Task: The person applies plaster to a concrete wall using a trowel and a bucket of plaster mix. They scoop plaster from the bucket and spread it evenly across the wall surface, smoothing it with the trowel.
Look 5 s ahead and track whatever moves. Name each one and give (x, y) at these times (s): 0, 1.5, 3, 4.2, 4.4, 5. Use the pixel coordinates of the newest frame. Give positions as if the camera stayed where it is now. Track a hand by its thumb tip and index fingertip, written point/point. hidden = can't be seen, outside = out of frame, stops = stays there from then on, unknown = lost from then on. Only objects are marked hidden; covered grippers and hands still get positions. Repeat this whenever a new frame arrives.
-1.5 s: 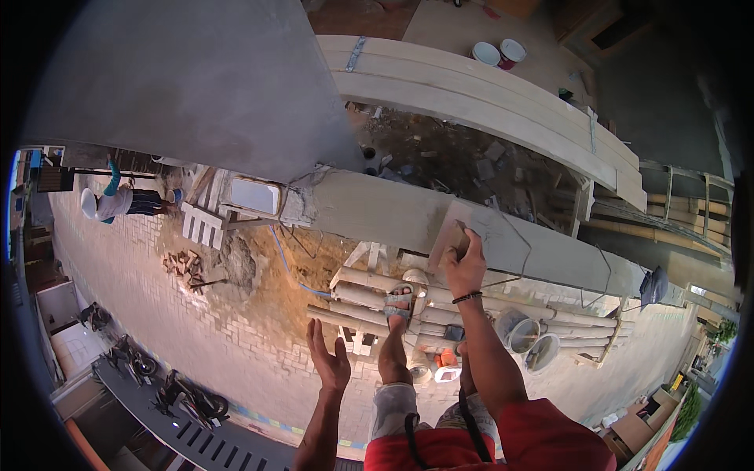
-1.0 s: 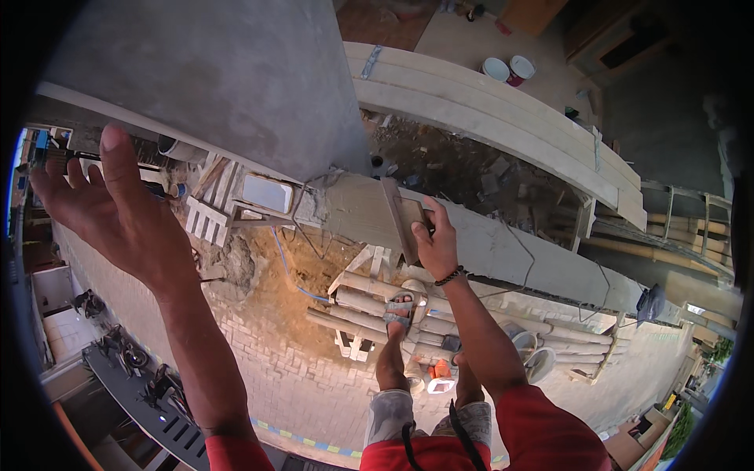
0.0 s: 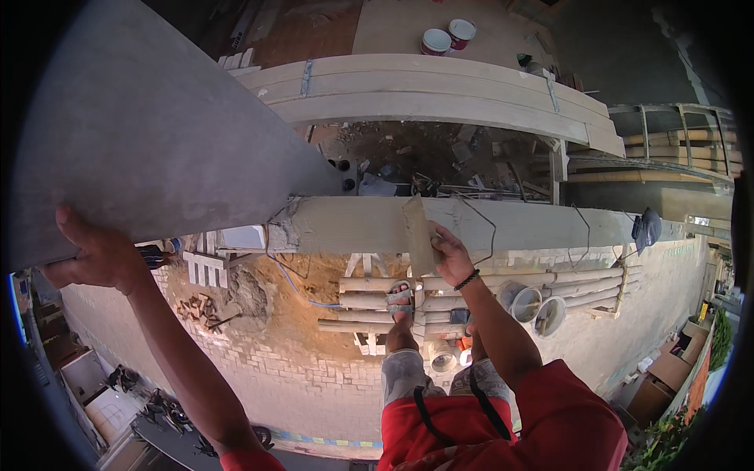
rectangular plastering trowel: (417, 237) (425, 263) (337, 256) (340, 227) (317, 221) (396, 222)
left hand: (65, 193)/(44, 239) (63, 216)/(50, 260) (58, 224)/(54, 268) (64, 213)/(51, 252) (65, 214)/(45, 259) (65, 210)/(39, 256)
right hand: (432, 243)/(428, 224) (421, 277)/(437, 255) (351, 270)/(351, 243) (335, 233)/(341, 207) (309, 231)/(312, 206) (394, 230)/(399, 207)

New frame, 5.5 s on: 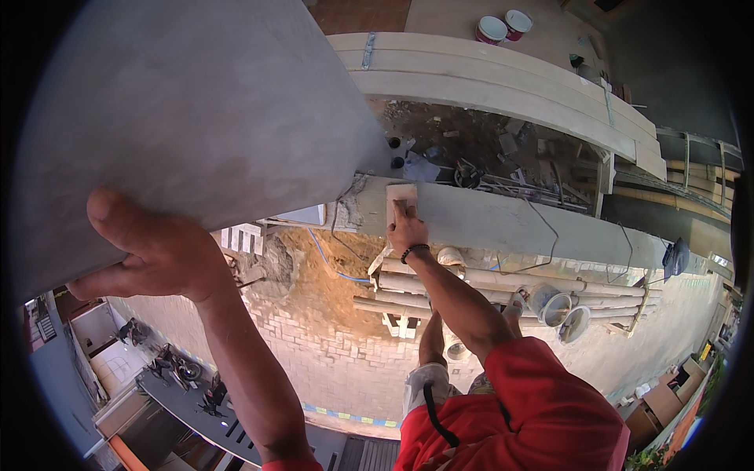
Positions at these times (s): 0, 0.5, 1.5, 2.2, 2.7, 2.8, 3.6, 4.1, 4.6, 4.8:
rectangular plastering trowel: (402, 212) (498, 213) (449, 168) (410, 192) (392, 208) (390, 209) (429, 156) (397, 197) (402, 241) (394, 221)
left hand: (98, 189)/(75, 242) (98, 196)/(72, 240) (97, 210)/(75, 235) (85, 210)/(58, 233) (99, 206)/(68, 229) (98, 209)/(67, 233) (102, 212)/(72, 234) (101, 194)/(69, 224) (100, 192)/(74, 226) (99, 188)/(61, 239)
right hand: (397, 226)/(400, 200) (509, 217)/(512, 195) (457, 156)/(441, 154) (422, 183)/(398, 177) (405, 190)/(386, 201) (404, 191)/(385, 204) (442, 154)/(433, 136) (407, 206)/(405, 184) (407, 253)/(404, 229) (388, 232)/(389, 206)

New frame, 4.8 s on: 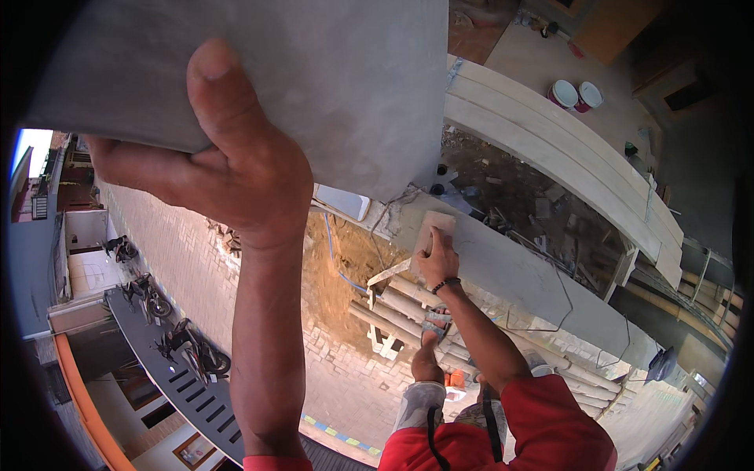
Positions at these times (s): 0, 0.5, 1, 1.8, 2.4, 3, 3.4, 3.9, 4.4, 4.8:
rectangular plastering trowel: (432, 243) (485, 256) (446, 320) (436, 282) (433, 281) (476, 318) (518, 334) (584, 350) (577, 315) (559, 338)
left hand: (219, 48)/(115, 93) (222, 43)/(113, 89) (242, 28)/(114, 72) (222, 29)/(115, 64) (216, 28)/(109, 77) (205, 51)/(114, 100) (218, 45)/(134, 89) (179, 57)/(117, 95) (174, 49)/(107, 97) (157, 55)/(130, 94)
right hand: (422, 251)/(433, 226) (477, 263)/(490, 242) (461, 316)/(453, 306) (457, 273)/(448, 273) (456, 272)/(444, 271) (495, 317)/(483, 311) (538, 342)/(525, 331) (583, 359)/(591, 345) (567, 326)/(585, 314) (550, 350)/(564, 334)

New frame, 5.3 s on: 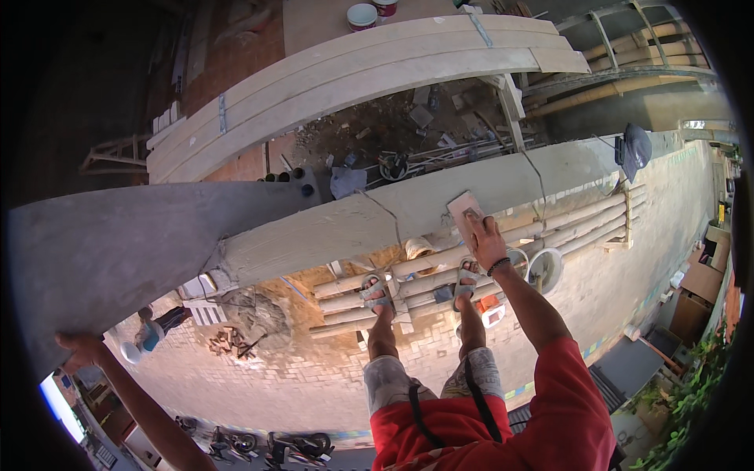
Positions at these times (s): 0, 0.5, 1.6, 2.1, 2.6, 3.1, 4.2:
rectangular plastering trowel: (470, 220) (505, 241) (501, 200) (406, 215) (453, 199) (481, 191) (418, 208)
right hand: (477, 238)/(472, 215) (503, 251)/(507, 227) (506, 212)/(512, 189) (415, 227)/(419, 200) (454, 213)/(461, 186) (482, 199)/(481, 181) (432, 223)/(427, 203)

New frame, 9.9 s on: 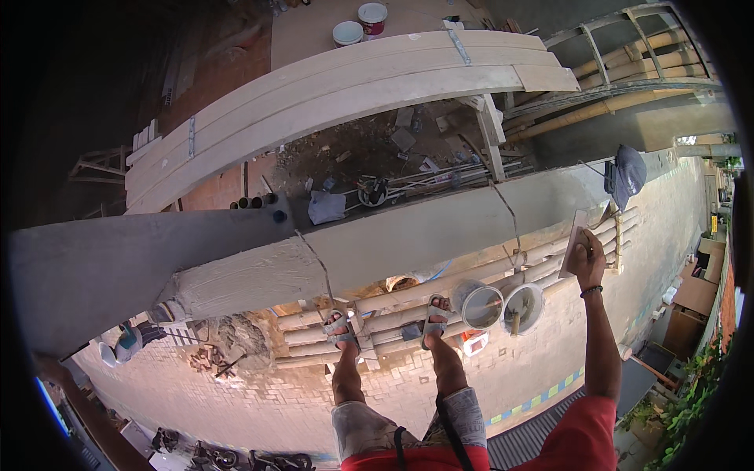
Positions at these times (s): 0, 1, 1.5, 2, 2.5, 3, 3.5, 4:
rectangular plastering trowel: (576, 245) (493, 302) (490, 327) (465, 338) (456, 242) (462, 218) (469, 219) (478, 218)
right hand: (581, 247)/(586, 233) (501, 331)/(483, 321) (501, 367)/(484, 354) (488, 379)/(481, 353) (463, 259)/(469, 233) (467, 232)/(469, 206) (475, 235)/(479, 207) (493, 375)/(501, 380)

